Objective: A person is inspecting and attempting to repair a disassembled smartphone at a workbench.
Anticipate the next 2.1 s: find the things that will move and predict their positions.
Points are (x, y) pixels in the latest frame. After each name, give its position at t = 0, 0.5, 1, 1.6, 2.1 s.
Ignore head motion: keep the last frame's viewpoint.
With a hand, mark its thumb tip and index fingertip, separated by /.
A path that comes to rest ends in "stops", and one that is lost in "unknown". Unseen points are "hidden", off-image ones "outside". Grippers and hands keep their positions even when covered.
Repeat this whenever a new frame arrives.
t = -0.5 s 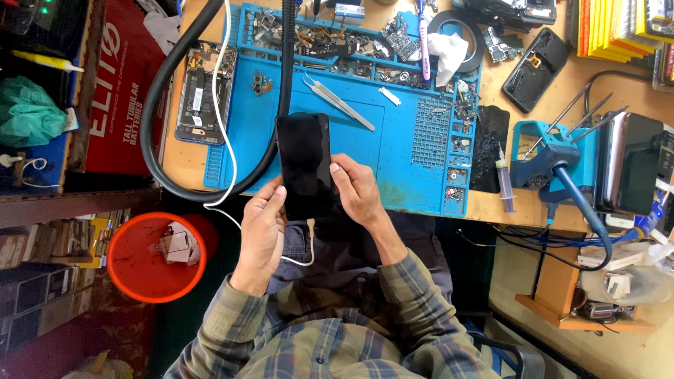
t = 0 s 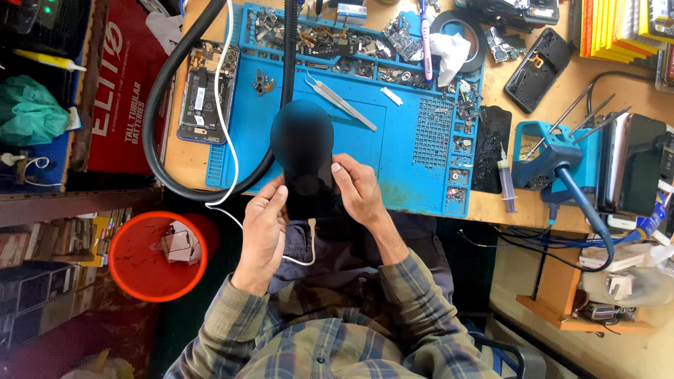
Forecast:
black smartphone: (306, 166) (306, 167) (307, 167) (307, 167) (308, 183)
left hand: (286, 187)/(290, 171) (285, 187)/(290, 171) (286, 187)/(290, 171) (286, 187)/(292, 172) (298, 197)/(282, 162)
right hand: (340, 166)/(326, 173) (340, 166)/(326, 174) (341, 166)/(328, 176) (340, 166)/(331, 179) (319, 194)/(322, 195)

